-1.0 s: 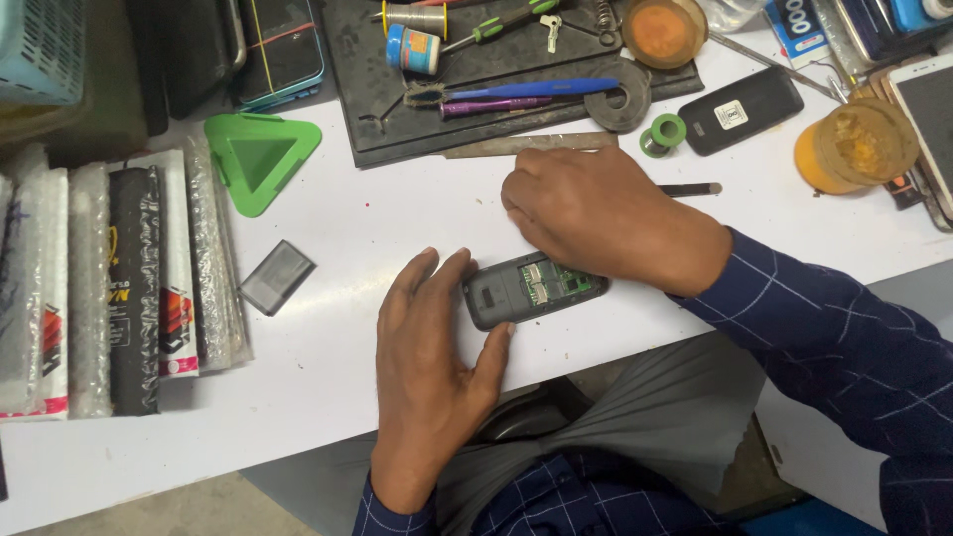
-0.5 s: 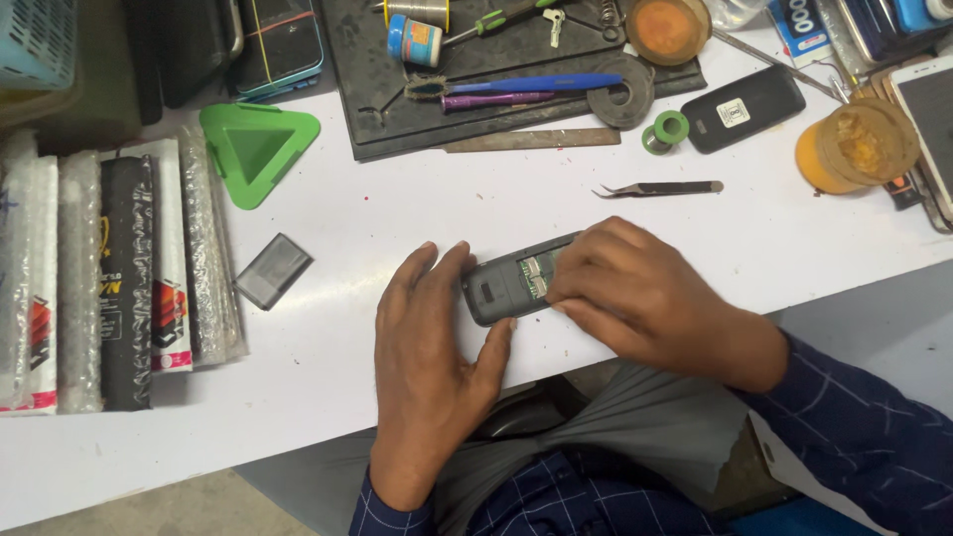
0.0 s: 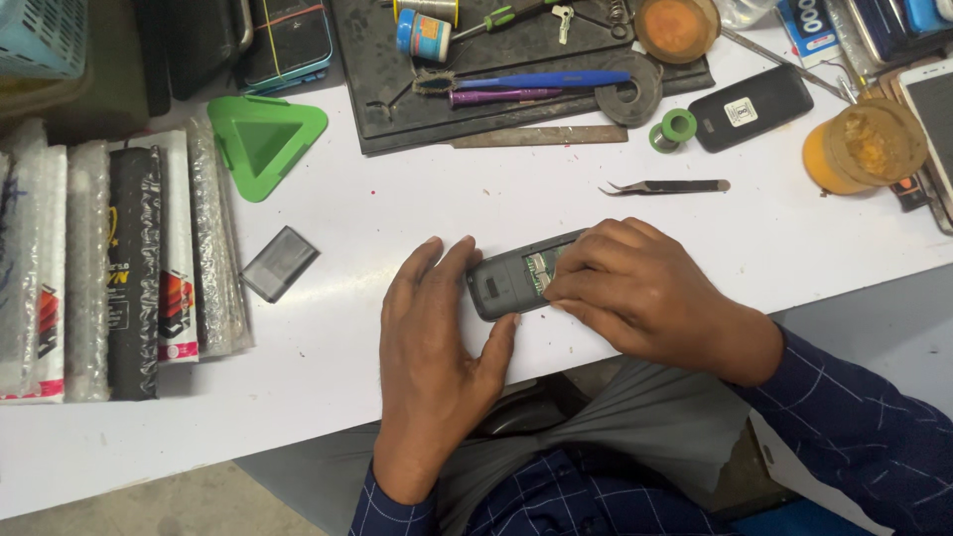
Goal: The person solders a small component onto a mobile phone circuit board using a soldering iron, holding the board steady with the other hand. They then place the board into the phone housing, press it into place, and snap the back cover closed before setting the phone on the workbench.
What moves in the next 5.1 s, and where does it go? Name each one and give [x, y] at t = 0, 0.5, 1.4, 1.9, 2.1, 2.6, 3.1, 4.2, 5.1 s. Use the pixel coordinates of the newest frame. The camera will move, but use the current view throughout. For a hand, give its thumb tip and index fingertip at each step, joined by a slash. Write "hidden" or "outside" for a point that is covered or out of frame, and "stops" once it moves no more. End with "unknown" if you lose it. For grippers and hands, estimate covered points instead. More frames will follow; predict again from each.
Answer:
purple precision screwdriver: [506, 95] [506, 95] [505, 87] [594, 25] [657, 153] [638, 224] [718, 188] [606, 263] hidden
left hand: [512, 318]/[469, 246] [511, 319]/[467, 247] [503, 311]/[461, 246] [495, 301]/[458, 252] [522, 293]/[508, 264] [554, 303]/[549, 314] [454, 275]/[406, 218] [505, 310]/[455, 229] [506, 311]/[455, 230]
right hand: [561, 311]/[552, 294] [576, 307]/[559, 291] [495, 106]/[483, 90] [603, 36]/[608, 20] [682, 120]/[683, 97] [651, 204]/[625, 199] [729, 168]/[712, 178] [597, 280]/[600, 244] [576, 301]/[547, 264]

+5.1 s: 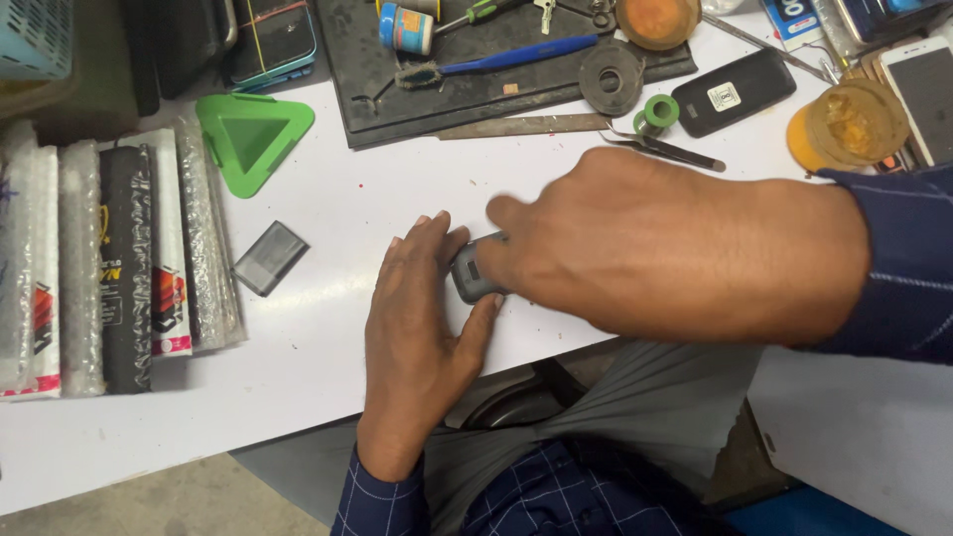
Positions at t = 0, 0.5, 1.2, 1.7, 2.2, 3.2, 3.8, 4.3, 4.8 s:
purple precision screwdriver: hidden hidden hidden hidden hidden hidden hidden [386, 84] [373, 117]
right hand: [561, 282]/[532, 245] [604, 301]/[587, 274] [611, 303]/[554, 263] [615, 297]/[586, 279] [611, 302]/[586, 288] [589, 301]/[585, 285] [550, 257]/[544, 244] [389, 101]/[380, 87] [385, 113]/[371, 84]

